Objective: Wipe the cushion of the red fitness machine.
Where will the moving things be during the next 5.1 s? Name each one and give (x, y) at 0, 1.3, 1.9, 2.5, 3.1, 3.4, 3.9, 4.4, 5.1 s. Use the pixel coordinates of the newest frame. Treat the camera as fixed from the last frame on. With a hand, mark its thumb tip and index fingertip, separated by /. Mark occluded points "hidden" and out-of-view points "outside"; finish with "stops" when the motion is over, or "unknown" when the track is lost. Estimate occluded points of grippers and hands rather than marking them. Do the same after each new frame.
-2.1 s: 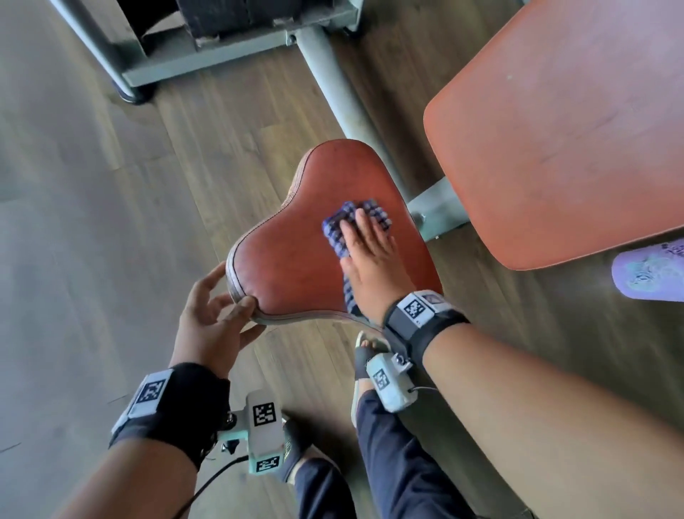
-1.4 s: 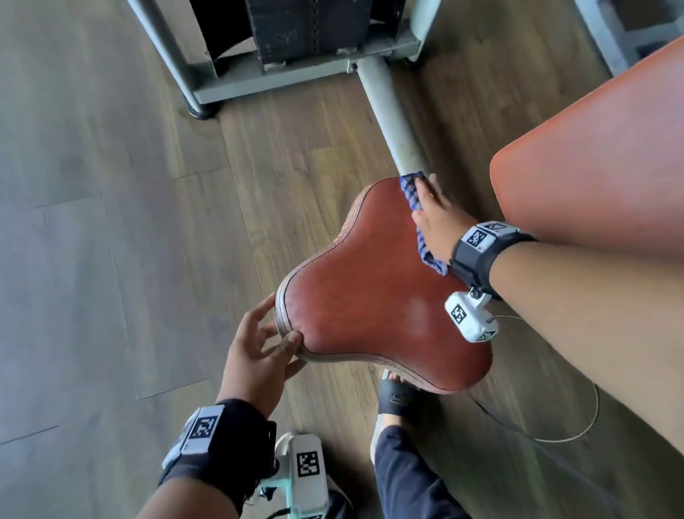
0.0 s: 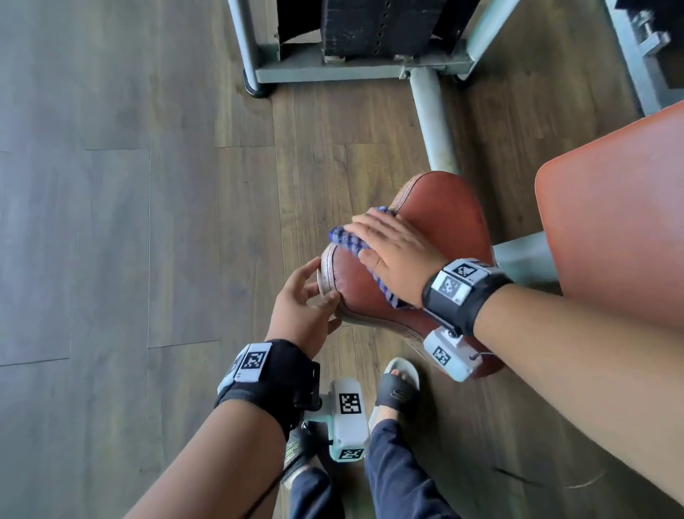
blue checkered cloth: (361, 246) (372, 241) (383, 232) (470, 185) (499, 301) (487, 238) (497, 307) (476, 284) (366, 252)
left hand: (336, 293)/(327, 259) (355, 271)/(327, 242) (355, 271)/(323, 244) (352, 272)/(323, 243) (356, 269)/(328, 242) (360, 268)/(330, 243) (351, 268)/(325, 244) (355, 271)/(330, 246) (345, 305)/(324, 271)
right hand: (364, 248)/(352, 227) (368, 229)/(353, 219) (372, 215)/(362, 218) (470, 190)/(466, 190) (492, 307)/(502, 295) (478, 251)/(490, 243) (490, 313)/(510, 291) (483, 327)/(464, 284) (371, 270)/(360, 229)

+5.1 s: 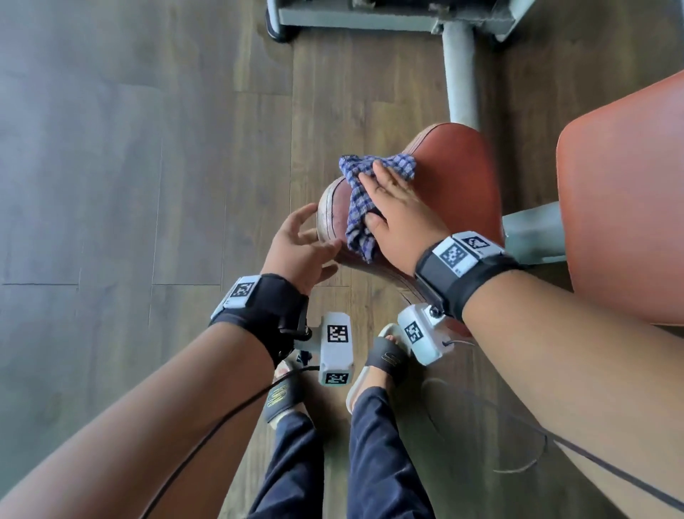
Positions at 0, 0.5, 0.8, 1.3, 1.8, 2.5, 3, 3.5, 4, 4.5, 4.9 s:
blue checkered cloth: (369, 195) (352, 186) (340, 183) (351, 180) (386, 177) (385, 165) (405, 138) (462, 147) (481, 259) (395, 192) (448, 218)
left hand: (340, 245)/(324, 210) (343, 243)/(322, 230) (352, 255)/(343, 252) (350, 249)/(342, 253) (348, 215)/(309, 199) (351, 210)/(333, 175) (350, 207)/(331, 174) (351, 206)/(331, 173) (353, 210)/(339, 178) (334, 235)/(327, 198) (333, 232)/(327, 195)
right hand: (372, 213)/(365, 170) (365, 185)/(333, 178) (360, 182)/(324, 186) (366, 176)/(335, 173) (397, 170)/(375, 170) (406, 169)/(383, 169) (416, 133)/(406, 144) (461, 157)/(467, 132) (471, 282)/(486, 249) (389, 237)/(393, 191) (420, 249)/(436, 212)

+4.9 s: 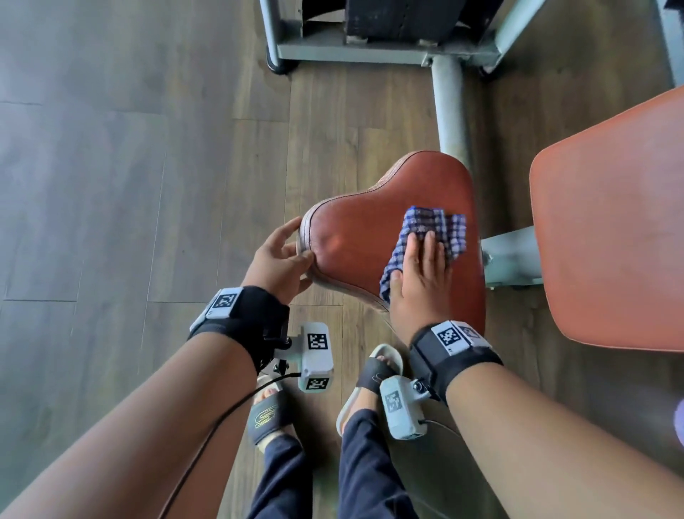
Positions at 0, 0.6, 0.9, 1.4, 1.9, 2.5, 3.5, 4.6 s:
blue checkered cloth: (423, 241) (359, 201) (405, 211) (358, 212) (366, 235) (385, 244) (467, 314) (465, 269)
left hand: (311, 254)/(306, 219) (311, 255)/(306, 223) (310, 256)/(306, 223) (311, 256)/(307, 223) (310, 254)/(306, 223) (310, 254)/(305, 226) (365, 246)/(319, 193) (357, 247)/(318, 194)
right hand: (396, 271)/(412, 235) (344, 236)/(349, 195) (389, 242)/(398, 207) (349, 253)/(352, 211) (349, 286)/(357, 240) (358, 303)/(373, 252) (452, 305)/(471, 311) (446, 265)/(466, 271)

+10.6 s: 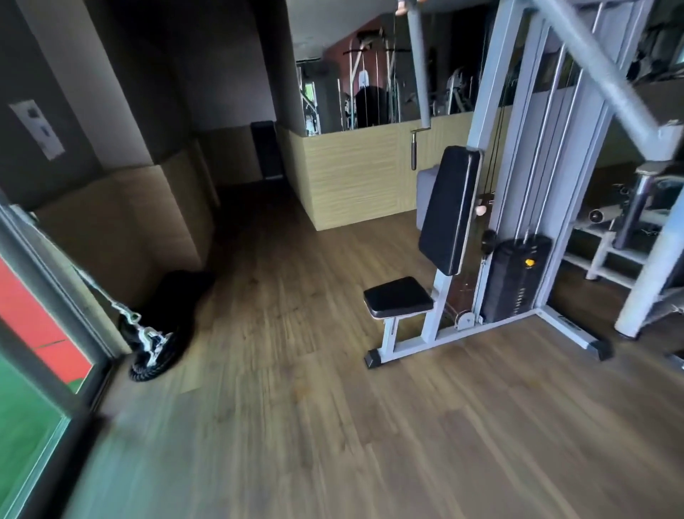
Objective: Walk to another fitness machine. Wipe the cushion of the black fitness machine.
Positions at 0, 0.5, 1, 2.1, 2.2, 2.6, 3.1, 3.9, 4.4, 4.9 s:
blue checkered cloth: hidden hidden hidden (402, 339) (402, 339) (402, 339) (403, 361) (401, 369) (402, 327) (392, 281)

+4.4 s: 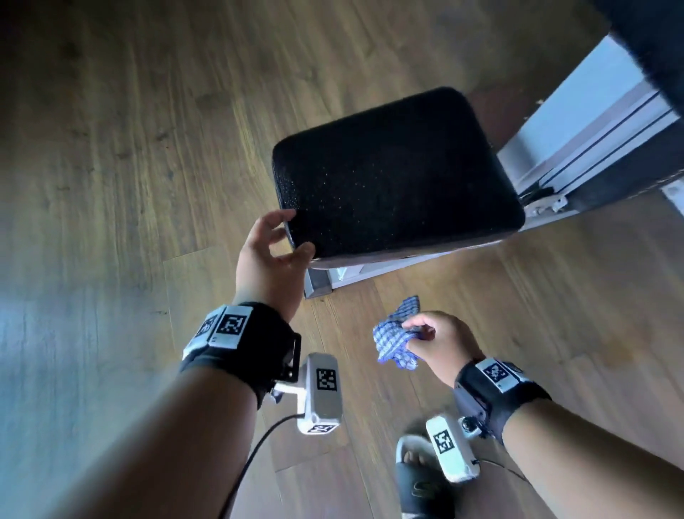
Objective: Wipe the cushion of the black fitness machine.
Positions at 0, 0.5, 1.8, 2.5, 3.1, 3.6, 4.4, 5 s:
blue checkered cloth: (397, 335) (391, 157) (405, 150) (336, 135) (277, 178) (318, 177) (426, 157) (415, 173)
left hand: (312, 243)/(300, 209) (309, 243)/(297, 205) (304, 247)/(287, 223) (306, 248)/(288, 222) (310, 254)/(288, 225) (307, 252)/(286, 223) (306, 253)/(288, 223) (314, 239)/(277, 186)
right hand: (413, 346)/(403, 330) (434, 217)/(411, 181) (390, 184)/(407, 142) (331, 173)/(329, 126) (298, 232)/(286, 174) (327, 204)/(314, 150) (415, 156)/(428, 115) (404, 179)/(402, 133)

